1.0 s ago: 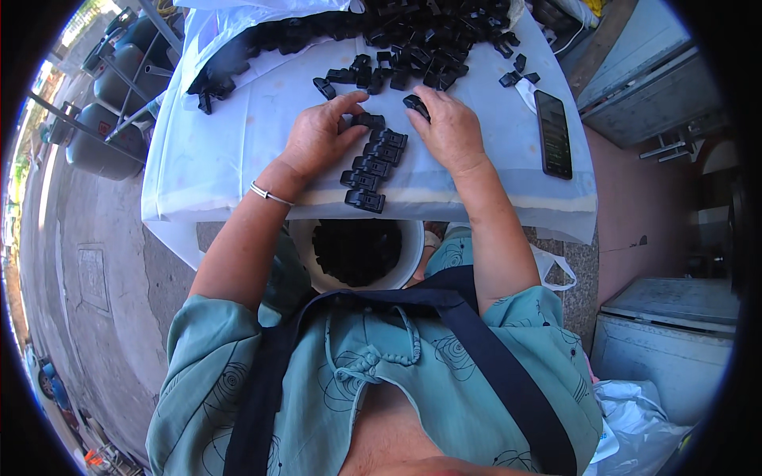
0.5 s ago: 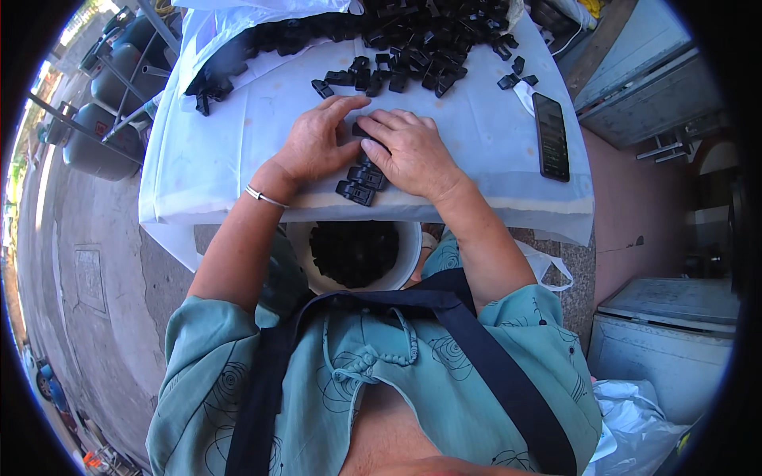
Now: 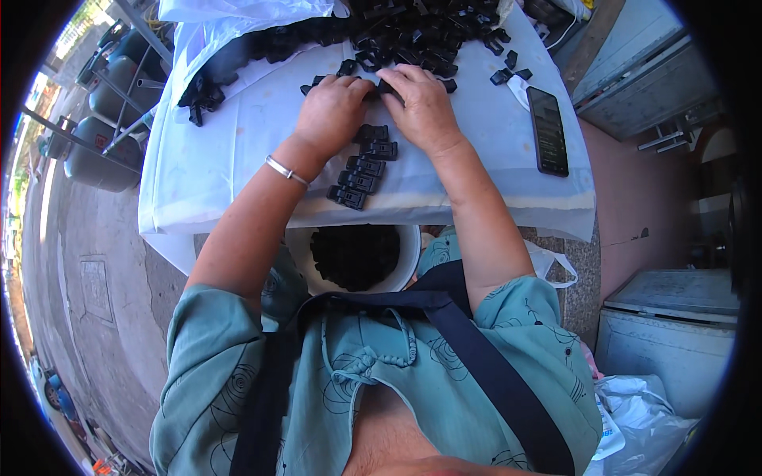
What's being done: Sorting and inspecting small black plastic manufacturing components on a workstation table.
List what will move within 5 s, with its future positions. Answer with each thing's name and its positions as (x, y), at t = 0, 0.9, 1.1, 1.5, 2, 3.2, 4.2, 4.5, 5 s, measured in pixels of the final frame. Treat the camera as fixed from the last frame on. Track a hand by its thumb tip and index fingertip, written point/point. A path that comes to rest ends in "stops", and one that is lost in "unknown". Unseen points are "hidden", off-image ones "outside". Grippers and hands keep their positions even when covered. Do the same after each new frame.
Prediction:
black plastic buckle: (370, 93) (360, 105) (374, 113) (385, 100) (385, 100) (385, 100) (368, 103) (363, 118) hidden
black plastic buckle: (388, 88) (380, 94) (398, 98) (430, 109) (402, 138) hidden (375, 151) stops
black plastic buckle: hidden hidden hidden hidden (333, 128) (343, 149) hidden hidden hidden
black plastic buckle: hidden hidden hidden hidden (337, 94) (337, 94) (338, 126) (344, 130) (336, 133)
left hand: (361, 105)/(363, 91) (372, 115)/(366, 94) (380, 118)/(374, 96) (365, 79)/(353, 68) (329, 135)/(333, 117) (332, 146)/(334, 105) (333, 137)/(329, 105) (334, 144)/(335, 105) (333, 146)/(329, 101)
right hand: (389, 94)/(382, 69) (402, 83)/(392, 81) (380, 94)/(383, 88) (420, 105)/(427, 87) (397, 139)/(399, 117) (357, 158)/(343, 138) (374, 104)/(369, 84) (377, 114)/(371, 95) (345, 143)/(336, 123)

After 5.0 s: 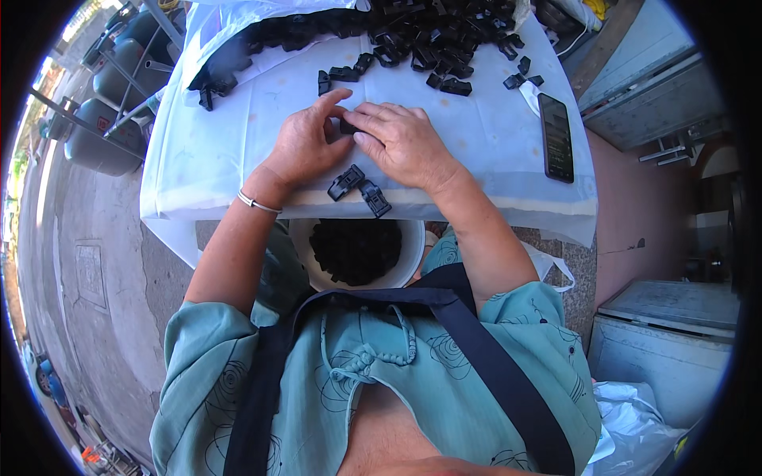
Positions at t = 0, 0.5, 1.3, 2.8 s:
black plastic buckle: (349, 125) (367, 126) (367, 126) hidden
black plastic buckle: (324, 82) (333, 83) (324, 109) hidden
black plastic buckle: (455, 87) (453, 86) (379, 129) (355, 158)
left hand: (347, 137)/(346, 92) (325, 87)/(321, 71) (324, 107)/(318, 93) (309, 75)/(301, 51)
right hand: (360, 135)/(351, 115) (455, 85)/(457, 76) (386, 143)/(381, 117) (368, 157)/(357, 132)

